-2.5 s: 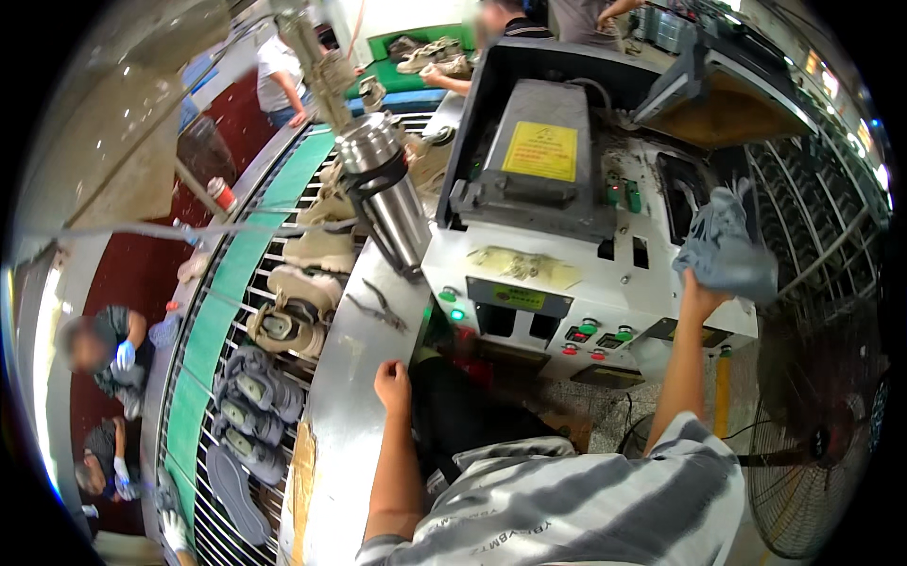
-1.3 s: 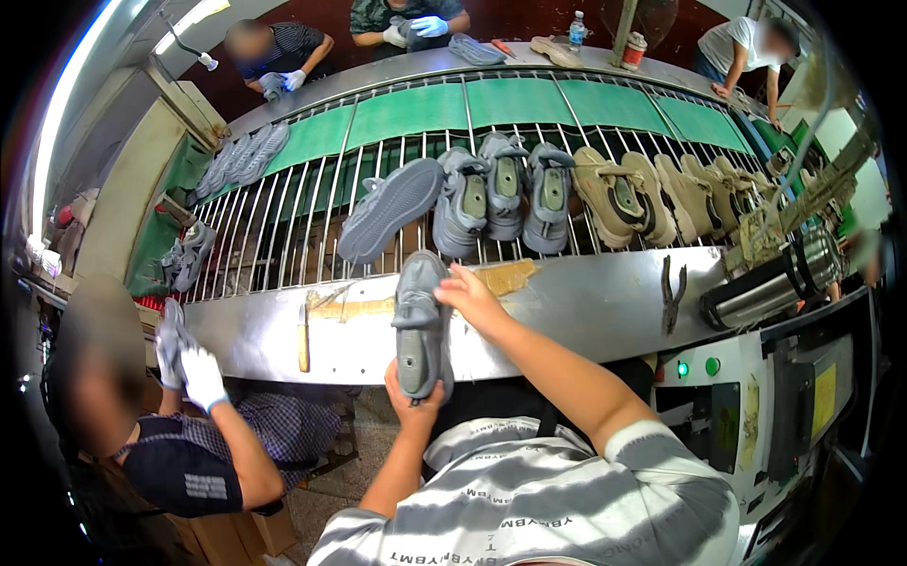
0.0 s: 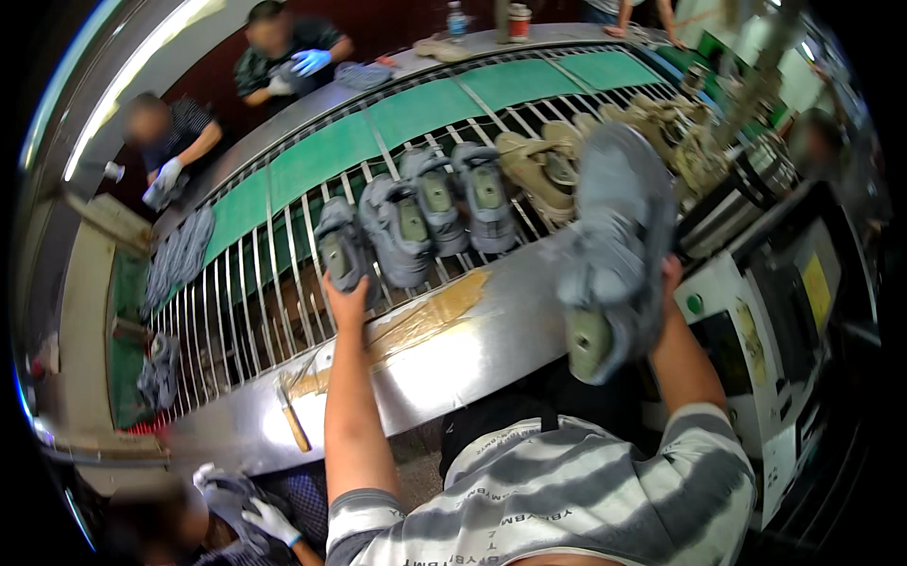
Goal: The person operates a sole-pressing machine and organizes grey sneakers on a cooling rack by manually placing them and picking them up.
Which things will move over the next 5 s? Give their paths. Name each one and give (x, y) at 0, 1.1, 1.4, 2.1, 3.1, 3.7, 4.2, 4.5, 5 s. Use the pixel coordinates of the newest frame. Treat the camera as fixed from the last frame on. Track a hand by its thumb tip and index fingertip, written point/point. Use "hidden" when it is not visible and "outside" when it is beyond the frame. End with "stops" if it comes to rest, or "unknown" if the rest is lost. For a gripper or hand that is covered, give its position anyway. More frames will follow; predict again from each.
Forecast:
grey sneaker with green last: (343, 248) (375, 247) stops
grey sneaker with green last: (619, 248) (826, 409) (830, 416) stops
grey sneaker with green last: hidden hidden hidden hidden (796, 286) (808, 303) (347, 312) (294, 327) (314, 296)
left hand: (364, 278)/(330, 273) (545, 311)/(541, 310) (618, 347)/(616, 345) (671, 403)/(667, 402) (508, 334)/(508, 336) (528, 341)/(525, 335) (344, 396)/(352, 339) (300, 347)/(290, 342) (324, 314)/(306, 311)
right hand: (654, 257)/(626, 242) (831, 392)/(841, 404) (819, 421)/(829, 429) (691, 505)/(684, 510) (798, 269)/(818, 289) (779, 319)/(812, 329) (567, 382)/(545, 343) (564, 370)/(555, 347) (527, 367)/(520, 354)

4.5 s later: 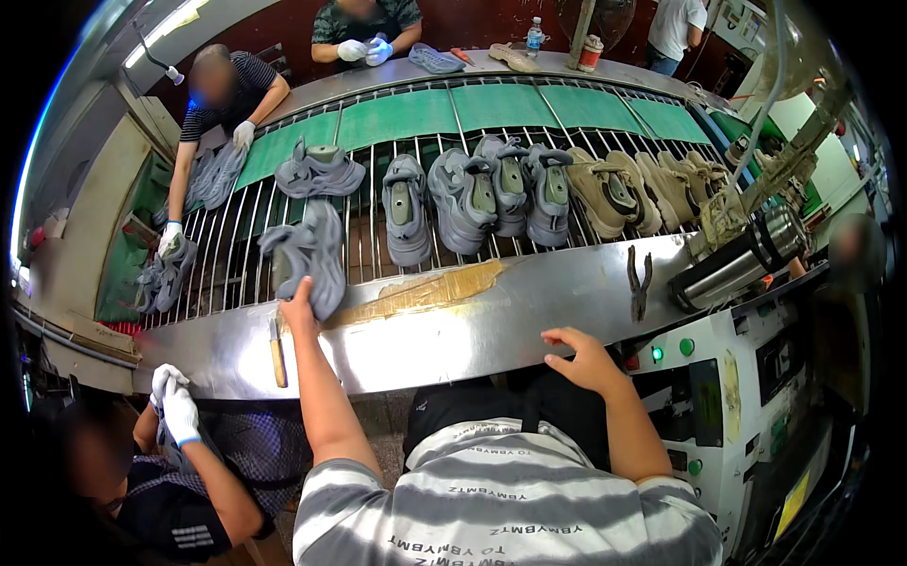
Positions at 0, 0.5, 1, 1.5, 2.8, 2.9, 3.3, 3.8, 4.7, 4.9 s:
grey sneaker with green last: (785, 495) (785, 495) (785, 495) (785, 495) (785, 495) (785, 495) (785, 495) (785, 495) (796, 501) (784, 530)
grey sneaker with green last: (309, 258) (336, 235) (372, 217) stops
grey sneaker with green last: (320, 171) (320, 171) (320, 171) (317, 182) (695, 412) (721, 418) (799, 375) (789, 368) hidden hidden
left hand: (309, 277)/(300, 271) (340, 255)/(324, 249) (318, 208)/(313, 210) (276, 172)/(271, 182) (688, 457)/(728, 423) (667, 447)/(693, 423) (471, 336)/(471, 342) (599, 356)/(598, 342) (533, 361)/(540, 357) (552, 373)/(558, 366)
right hand: (550, 360)/(547, 337) (515, 353)/(513, 339) (516, 317)/(517, 315) (518, 326)/(519, 325) (724, 421)/(711, 380) (756, 435)/(754, 395) (819, 357)/(825, 371) (772, 375)/(787, 379) (786, 499)/(789, 527) (767, 518)/(771, 543)

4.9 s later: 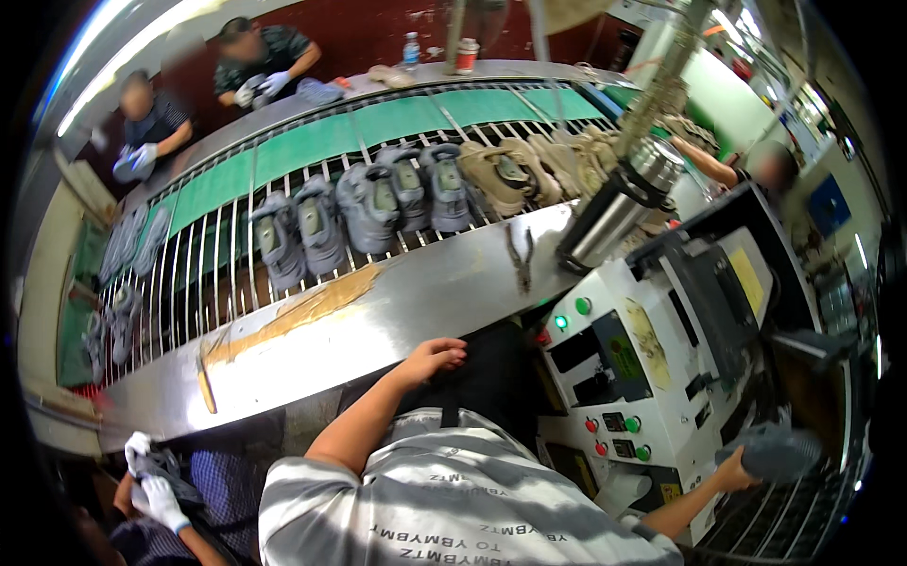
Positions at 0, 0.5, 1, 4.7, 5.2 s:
grey sneaker with green last: (772, 453) (606, 311) (224, 353) (257, 250) (257, 250)
left hand: (456, 352)/(463, 345) (477, 384)/(500, 327) (232, 389)/(213, 385) outside unknown
right hand: (748, 447)/(763, 469) (592, 403)/(599, 352) (500, 328)/(503, 314) (521, 449)/(520, 457) (520, 451)/(521, 457)

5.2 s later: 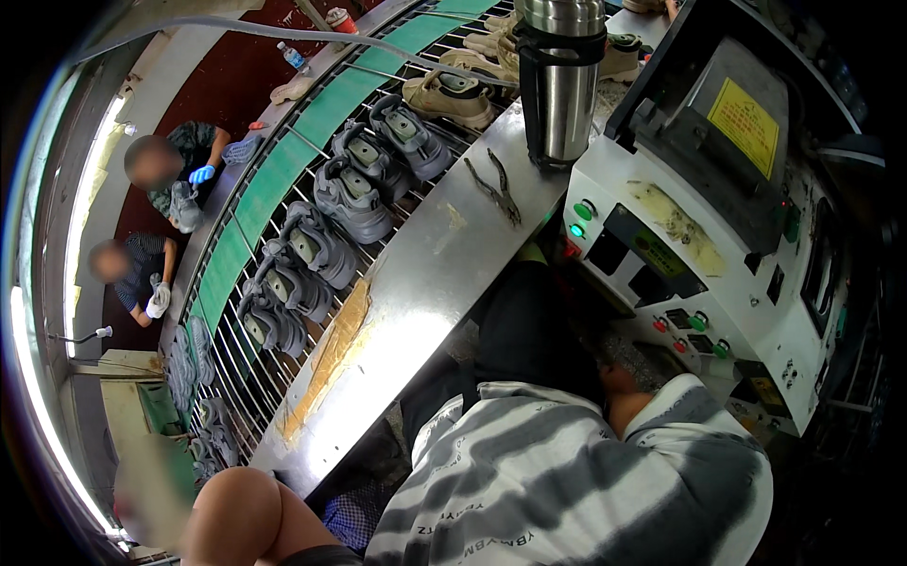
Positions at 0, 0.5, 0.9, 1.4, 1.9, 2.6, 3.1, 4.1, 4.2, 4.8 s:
grey sneaker with green last: hidden hidden hidden hidden hidden (728, 119) (728, 119) (728, 119) (728, 119) (746, 125)
grey sneaker with green last: hidden (212, 332) (212, 332) (232, 399) (211, 391) (721, 293) (858, 274) (843, 271) (843, 271) hidden
right hand: (605, 366)/(609, 370) (607, 365)/(611, 368) (620, 351)/(623, 354) (622, 325)/(625, 328) (449, 344)/(438, 314) (716, 325)/(759, 266) (869, 264)/(884, 269) (761, 422)/(755, 429) (754, 413)/(749, 420) (736, 100)/(777, 110)

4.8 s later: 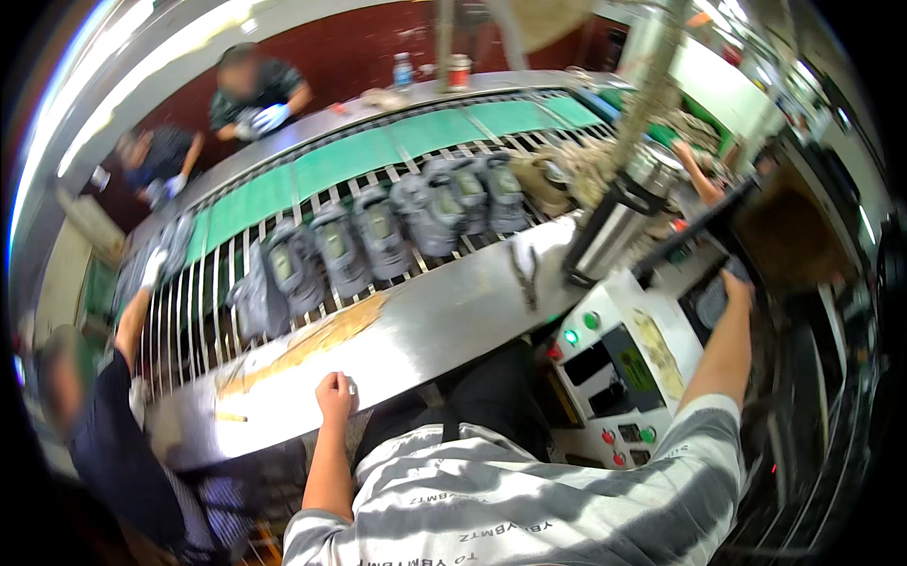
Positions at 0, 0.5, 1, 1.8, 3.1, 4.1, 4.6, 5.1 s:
grey sneaker with green last: (295, 265) (295, 265) (295, 265) (295, 265) (295, 265) (295, 265) (295, 265) (335, 245)
grey sneaker with green last: (723, 293) (744, 304) (312, 323) (275, 399) (277, 278) (289, 266) stops
grey sneaker with green last: (256, 294) (256, 294) (256, 294) (270, 298) (691, 389) (728, 288) (715, 285) hidden
left hand: (344, 373)/(346, 381) (360, 373)/(359, 377) (307, 402)/(306, 364) (312, 437)/(271, 434) (295, 311)/(275, 308) (495, 333)/(486, 312) (523, 322)/(523, 314) (335, 247)/(325, 224)
right hand: (722, 271)/(753, 285) (715, 311)/(749, 327) (350, 363)/(336, 321) (271, 277)/(276, 283) (707, 408)/(713, 386) (707, 298)/(731, 303) (551, 456)/(554, 455) (555, 456)/(555, 460)

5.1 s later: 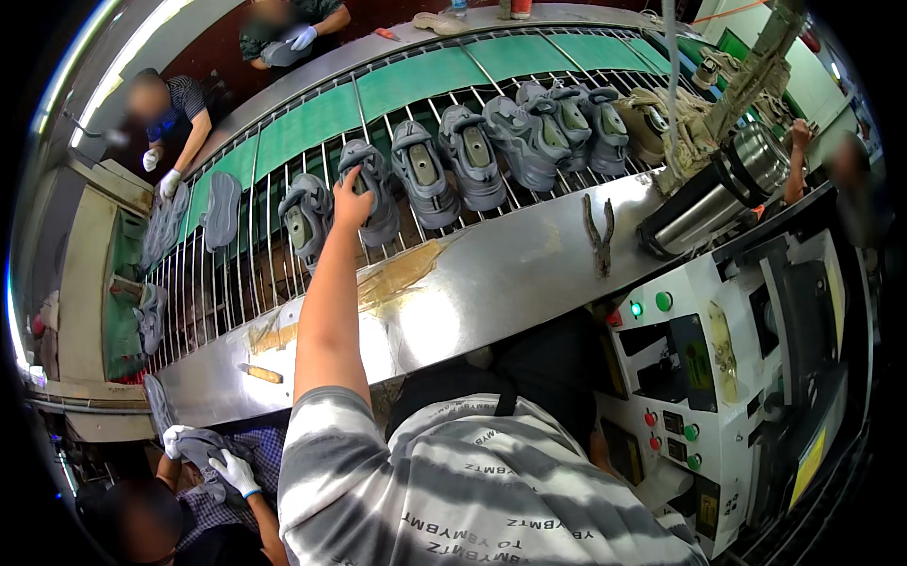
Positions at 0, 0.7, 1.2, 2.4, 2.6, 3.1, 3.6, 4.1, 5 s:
grey sneaker with ribbed sole: (221, 209) (221, 209) (226, 202) (276, 314) (351, 352) (344, 339) (369, 330) (371, 343) (447, 301)
left hand: (369, 194)/(357, 167) (325, 212)/(315, 198) (240, 235)/(220, 215) (280, 336)/(255, 305) (356, 374)/(334, 329) (345, 301)/(321, 278) (366, 282)/(343, 265) (363, 291)/(340, 271) (458, 247)/(426, 222)
right hand: (590, 430)/(589, 432) (499, 294)/(498, 282) (488, 312)/(487, 290) (483, 330)/(483, 308) (558, 396)/(560, 384) (737, 483)/(746, 478) (724, 450)/(732, 442) (721, 458)/(728, 449) (802, 439)/(812, 451)

